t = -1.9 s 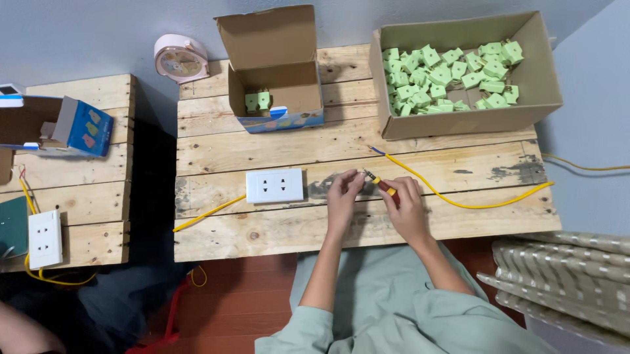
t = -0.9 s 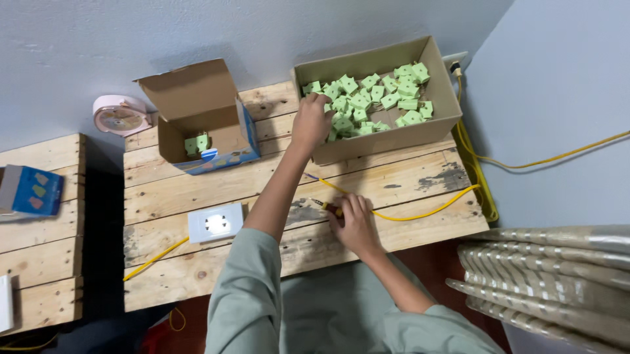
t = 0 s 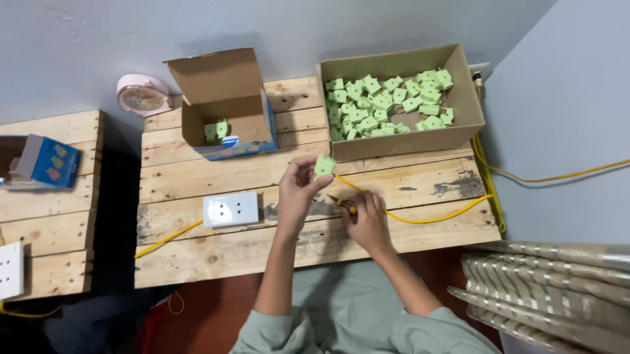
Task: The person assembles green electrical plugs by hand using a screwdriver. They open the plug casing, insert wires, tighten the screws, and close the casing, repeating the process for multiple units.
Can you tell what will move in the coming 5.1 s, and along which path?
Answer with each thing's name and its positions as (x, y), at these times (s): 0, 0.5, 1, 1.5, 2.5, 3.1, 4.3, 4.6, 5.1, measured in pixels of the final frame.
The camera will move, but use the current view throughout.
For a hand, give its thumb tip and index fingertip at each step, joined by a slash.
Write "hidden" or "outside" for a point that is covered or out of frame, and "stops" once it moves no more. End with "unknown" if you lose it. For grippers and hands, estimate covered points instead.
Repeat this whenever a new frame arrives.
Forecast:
red and yellow screwdriver: (345, 205) (383, 193) (361, 215) (360, 214) (352, 195) stops
green plug body: (324, 166) (339, 196) (337, 197) (331, 201) (336, 197) stops
left hand: (336, 178)/(319, 157) (333, 199)/(334, 187) (336, 203)/(334, 190) (329, 207)/(327, 195) (332, 199)/(332, 191) (333, 198)/(333, 191) (334, 198)/(333, 191) (335, 198)/(334, 191) (337, 191)/(335, 189)
right hand: (343, 209)/(353, 204) (384, 200)/(385, 193) (359, 221)/(362, 212) (350, 218)/(361, 201) (364, 197)/(358, 186) (359, 191)/(361, 186) (353, 191)/(355, 185) (360, 191)/(361, 185) (362, 191)/(361, 187)

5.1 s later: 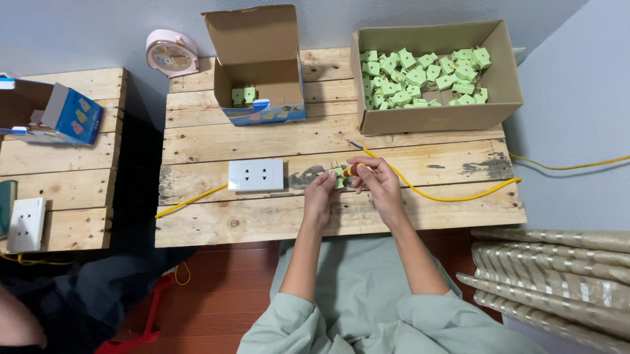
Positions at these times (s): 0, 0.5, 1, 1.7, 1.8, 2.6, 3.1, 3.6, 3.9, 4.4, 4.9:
red and yellow screwdriver: (351, 170) (352, 169) (357, 171) (356, 172) (355, 171) (340, 127) (340, 128) (348, 128) (365, 150) (368, 155) (371, 150)
left hand: (334, 171)/(331, 170) (332, 173)/(332, 173) (332, 172)/(332, 173) (331, 174)/(330, 173) (330, 174)/(330, 173) (344, 164)/(335, 163) (317, 139)/(311, 127) (319, 132)/(321, 127) (316, 133)/(321, 122) (333, 166)/(327, 149) (338, 198)/(321, 166)
right hand: (360, 165)/(358, 162) (362, 166)/(354, 154) (363, 166)/(361, 159) (353, 174)/(357, 162) (358, 174)/(355, 158) (342, 129)/(341, 117) (345, 125)/(346, 116) (357, 127)/(359, 119) (368, 158)/(371, 151) (372, 161)/(371, 154) (330, 184)/(335, 170)

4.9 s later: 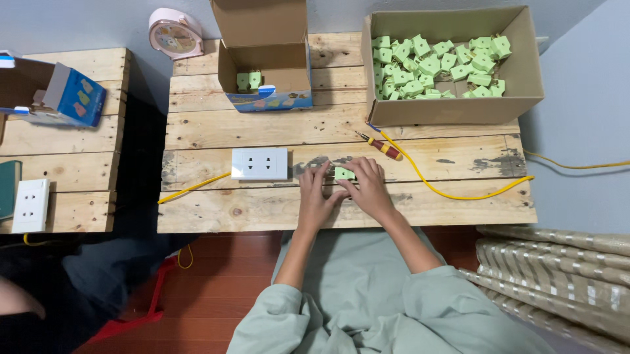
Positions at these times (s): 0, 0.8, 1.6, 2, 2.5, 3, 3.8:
red and yellow screwdriver: (382, 147) (382, 147) (382, 147) (382, 147) (376, 143) (371, 157) (352, 183)
green plug cover: hidden (357, 161) (344, 156) stops
left hand: (345, 195)/(328, 161) (343, 183)/(338, 165) (338, 177)/(335, 164) (337, 178)/(336, 170) (334, 171)/(334, 169) (314, 168)/(308, 163) (317, 175)/(318, 167)
right hand: (337, 181)/(343, 166) (351, 168)/(357, 150) (346, 165)/(346, 157) (346, 161)/(343, 154) (371, 158)/(374, 147) (375, 165)/(375, 158) (352, 188)/(352, 178)

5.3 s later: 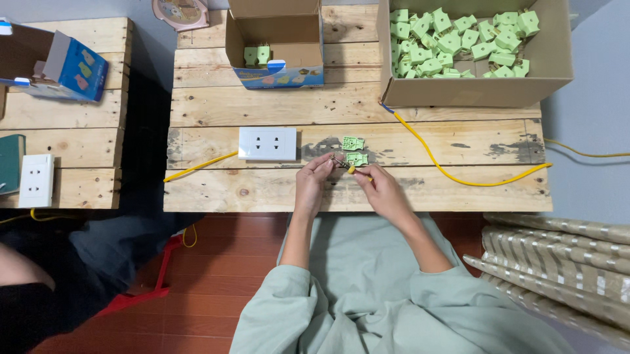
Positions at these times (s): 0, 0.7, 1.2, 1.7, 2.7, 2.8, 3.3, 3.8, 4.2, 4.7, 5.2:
red and yellow screwdriver: (358, 173) (363, 173) (358, 170) (363, 174) (366, 174) (366, 174) (368, 174) (382, 173) (384, 174) (378, 177) (374, 178)
left hand: (332, 161)/(334, 152) (336, 163)/(335, 155) (338, 161)/(339, 158) (339, 162)/(338, 158) (341, 164)/(340, 159) (341, 164)/(340, 159) (342, 164)/(341, 160) (331, 153)/(328, 151) (341, 163)/(339, 163) (342, 167)/(342, 167) (341, 169)/(342, 170)
right hand: (357, 176)/(358, 174) (358, 178)/(364, 168) (362, 170)/(360, 166) (357, 180)/(366, 167) (361, 177)/(365, 164) (360, 176)/(366, 163) (362, 176)/(367, 165) (375, 177)/(382, 167) (375, 178)/(382, 168) (369, 179)/(374, 168) (368, 179)/(370, 168)

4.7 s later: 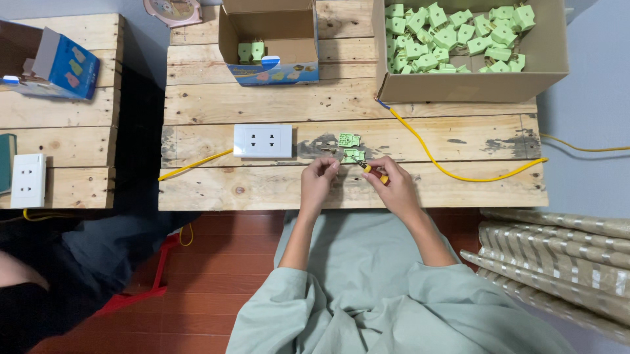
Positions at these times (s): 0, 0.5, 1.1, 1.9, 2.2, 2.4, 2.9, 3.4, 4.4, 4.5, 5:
red and yellow screwdriver: (373, 172) (369, 174) (369, 172) (386, 151) stops
small brass plug pin: (340, 162) (340, 163) (340, 166) (334, 167) (338, 161) (339, 157) (343, 159) (343, 157) (345, 161) (345, 161) (351, 168)
left hand: (338, 163)/(338, 163) (337, 166)/(338, 167) (338, 170)/(340, 170) (331, 172)/(330, 164) (331, 165)/(333, 158) (331, 157)/(336, 153) (334, 158)/(340, 155) (339, 157)/(335, 145) (335, 159)/(332, 152) (335, 157)/(333, 150) (337, 161)/(340, 152)
right hand: (365, 175)/(370, 164) (364, 175)/(365, 165) (368, 173)/(367, 169) (399, 119)/(403, 117) (386, 150)/(382, 152) (382, 160)/(381, 159) (378, 164)/(376, 165) (377, 169)/(374, 172) (377, 176)/(377, 179) (377, 177)/(377, 179) (387, 175)/(384, 176)

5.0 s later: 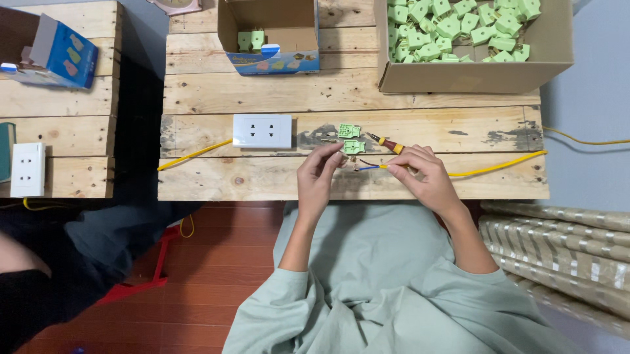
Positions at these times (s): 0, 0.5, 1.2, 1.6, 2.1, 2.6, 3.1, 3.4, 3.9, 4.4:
small brass plug pin: (352, 160) (351, 145) (347, 143) (348, 143) (347, 146) (348, 149) (347, 149) (349, 150) (348, 157) (354, 159)
left hand: (338, 153)/(341, 144) (324, 149)/(323, 138) (345, 153)/(344, 150) (347, 154)/(344, 144) (340, 155)/(342, 152) (337, 156)/(341, 155) (337, 155)/(341, 155) (332, 153)/(338, 155) (326, 152)/(330, 145) (338, 154)/(340, 151)
right hand: (388, 167)/(385, 168) (387, 157)/(384, 155) (381, 154)/(380, 152) (379, 155)/(379, 152) (378, 157)/(377, 155) (379, 159)/(378, 158) (376, 160)/(376, 159) (382, 159)/(381, 159) (381, 162)/(380, 161) (385, 157)/(385, 156)

